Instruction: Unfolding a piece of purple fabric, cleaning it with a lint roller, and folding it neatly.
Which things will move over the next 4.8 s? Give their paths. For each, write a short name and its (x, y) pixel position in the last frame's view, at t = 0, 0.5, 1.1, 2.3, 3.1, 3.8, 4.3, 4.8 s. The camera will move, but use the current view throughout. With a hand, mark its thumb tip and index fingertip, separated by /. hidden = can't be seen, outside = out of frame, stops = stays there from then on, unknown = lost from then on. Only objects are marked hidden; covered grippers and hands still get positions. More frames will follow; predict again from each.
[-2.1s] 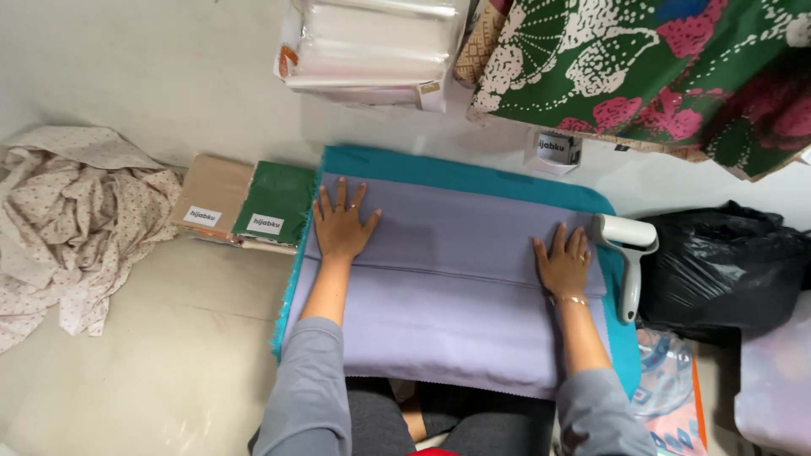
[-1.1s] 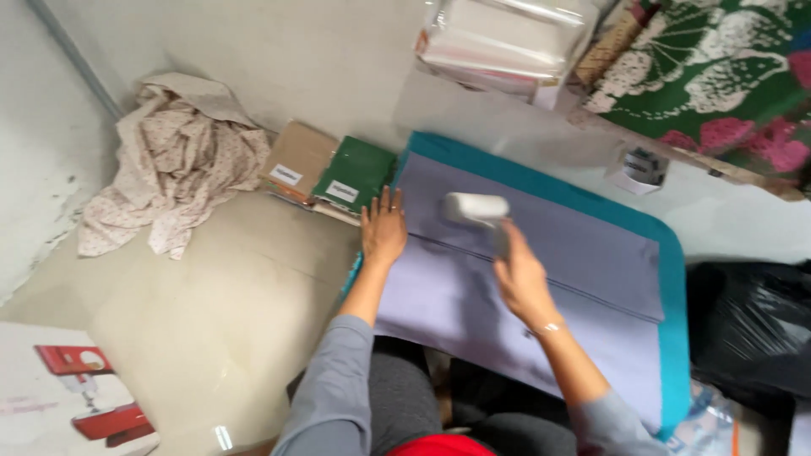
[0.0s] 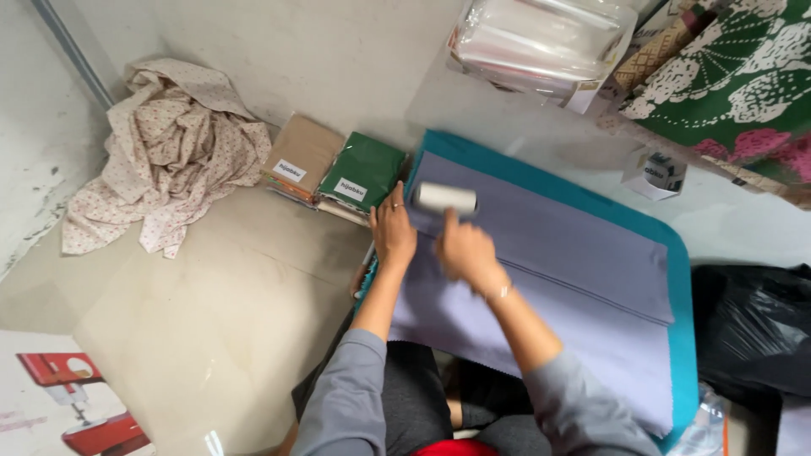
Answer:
white lint roller: (447, 206) (452, 210) (473, 219) (538, 252) (586, 228) (649, 246) (653, 295) (473, 223)
left hand: (401, 216)/(400, 184) (439, 220)/(428, 183) (437, 216)/(431, 189) (446, 230)/(429, 196) (453, 237)/(430, 196) (451, 238)/(426, 196) (426, 219)/(418, 192) (419, 218)/(411, 190)
right hand: (445, 242)/(454, 214) (441, 251)/(451, 220) (466, 260)/(476, 228) (534, 289)/(544, 257) (580, 261)/(590, 238) (638, 276)/(650, 255) (647, 333)/(656, 307) (497, 258)/(491, 233)

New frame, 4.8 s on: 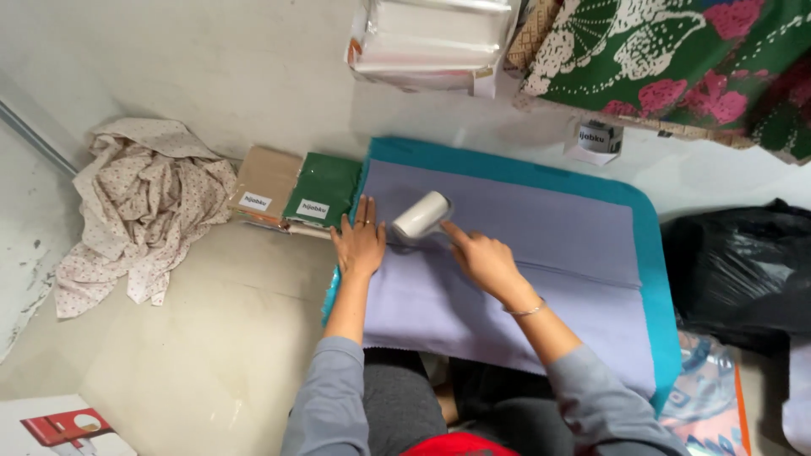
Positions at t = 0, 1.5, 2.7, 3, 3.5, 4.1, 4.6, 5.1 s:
white lint roller: (428, 222) (531, 244) (593, 220) (597, 269) (570, 210) (385, 183) (392, 184) (443, 184)
left hand: (382, 226)/(370, 201) (399, 238)/(368, 208) (395, 235)/(364, 208) (391, 239)/(360, 209) (375, 225)/(363, 206) (361, 234)/(349, 201) (360, 236)/(350, 199) (364, 237)/(374, 205)
right hand: (457, 251)/(448, 227) (537, 280)/(544, 253) (589, 248)/(599, 231) (591, 302)/(611, 277) (565, 245)/(574, 226) (392, 214)/(396, 192) (397, 217)/(403, 195) (448, 209)/(453, 193)

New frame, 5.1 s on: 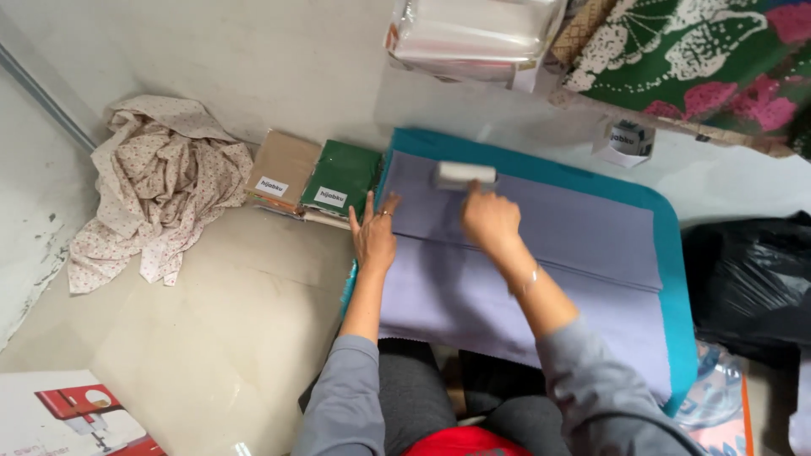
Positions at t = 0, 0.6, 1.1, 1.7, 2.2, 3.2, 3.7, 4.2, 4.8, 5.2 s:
white lint roller: (468, 180) (478, 184) (499, 216) (573, 251) (657, 275) (610, 241) (628, 271) outside hidden hidden
left hand: (382, 228)/(394, 196) (422, 227)/(390, 195) (429, 234)/(391, 195) (426, 234)/(389, 196) (423, 231)/(385, 195) (418, 228)/(383, 195) (416, 228)/(382, 197) (413, 234)/(385, 199) (354, 336)/(342, 326) (356, 322)/(352, 328)
right hand: (471, 206)/(477, 190) (479, 218)/(481, 194) (500, 254)/(500, 228) (561, 288)/(567, 263) (622, 315)/(637, 291) (595, 278)/(592, 260) (615, 314)/(613, 288) outside (695, 361)/(699, 355) (640, 375)/(649, 386)

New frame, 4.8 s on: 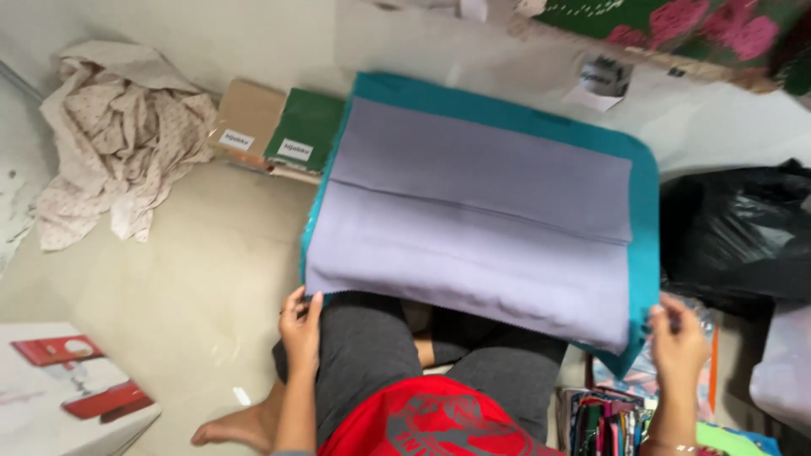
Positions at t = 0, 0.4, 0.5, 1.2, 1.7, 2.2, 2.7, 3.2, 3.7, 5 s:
purple fabric: (471, 222) (473, 223) (472, 221) (480, 180) (483, 179) (484, 180) (520, 209) (495, 235) (497, 230) (492, 229)
left hand: (319, 298)/(307, 288) (316, 283)/(314, 290) (315, 285)/(308, 286) (318, 169)/(317, 161) (354, 117)/(342, 116) (372, 120)/(362, 120) (314, 158)/(314, 148) (363, 176)/(354, 173) (361, 172)/(354, 170) (394, 197)/(378, 165)
right hand: (661, 310)/(666, 304) (607, 325)/(616, 336) (609, 329)/(628, 329) (665, 244)/(668, 232) (616, 174)/(623, 185) (605, 177)/(612, 176) (758, 226)/(756, 220) (640, 217)/(645, 220) (636, 213)/(646, 216) outside

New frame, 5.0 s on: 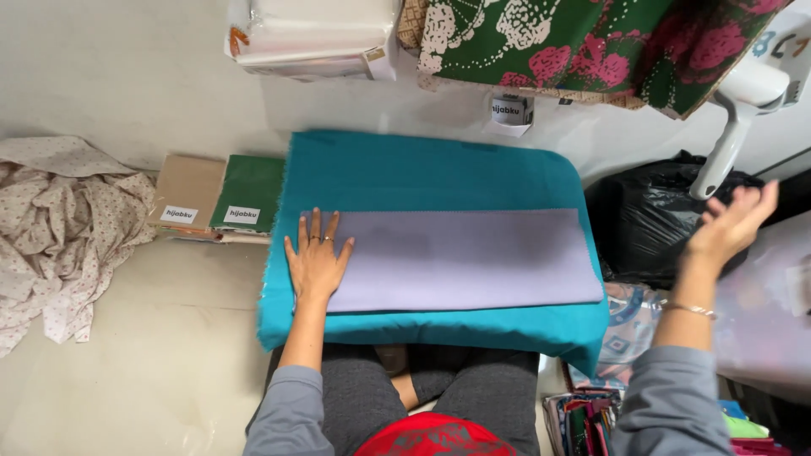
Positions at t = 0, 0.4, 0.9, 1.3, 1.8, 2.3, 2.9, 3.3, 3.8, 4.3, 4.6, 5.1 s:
white lint roller: (744, 111) (748, 102) (408, 260) (345, 253) (327, 281) (326, 314) (322, 303) (314, 249) (393, 263) (407, 304) (395, 242) (432, 282)
left hand: (352, 242)/(333, 215) (351, 242)/(331, 216) (305, 231)/(302, 207) (288, 235)/(296, 208) (269, 240)/(286, 210) (251, 254)/(267, 215) (228, 248)/(256, 210) (240, 224)/(270, 184) (346, 243)/(337, 217) (359, 249)/(340, 220) stops
right hand: (740, 195)/(764, 182) (735, 148)/(775, 127) (477, 303)/(460, 266) (371, 290)/(369, 254) (356, 315)/(358, 277) (356, 348)/(357, 305) (345, 342)/(345, 300) (328, 293)/(329, 254) (406, 299)/(413, 260) (427, 350)/(428, 303) (405, 282)/(412, 242) (449, 320)/(450, 279)

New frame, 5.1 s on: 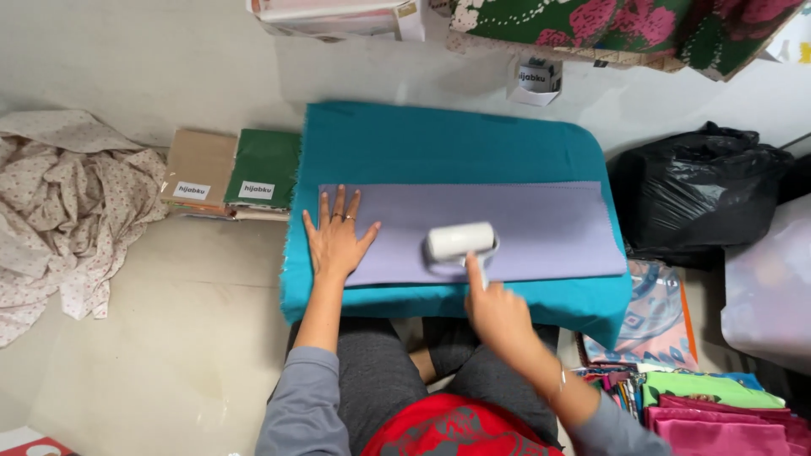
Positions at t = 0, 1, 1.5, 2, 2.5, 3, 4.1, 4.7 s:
purple fabric: (466, 233) (466, 233) (466, 233) (466, 233) (466, 233) (466, 233) (498, 162) (455, 239)
white lint roller: (464, 250) (511, 205) (567, 212) (582, 259) (586, 216) (586, 193) (578, 141) (578, 141)
left hand: (379, 225)/(357, 195) (377, 227)/(357, 196) (375, 225)/(356, 197) (372, 225)/(354, 199) (371, 224)/(354, 198) (371, 223)/(354, 197) (262, 170)/(278, 151) (334, 235)/(336, 218)
right hand: (473, 292)/(473, 252) (513, 247)/(516, 214) (564, 249)/(567, 221) (581, 297)/(585, 265) (583, 258)/(587, 228) (589, 227)/(587, 202) (693, 171)/(696, 156) (626, 196)/(628, 173)

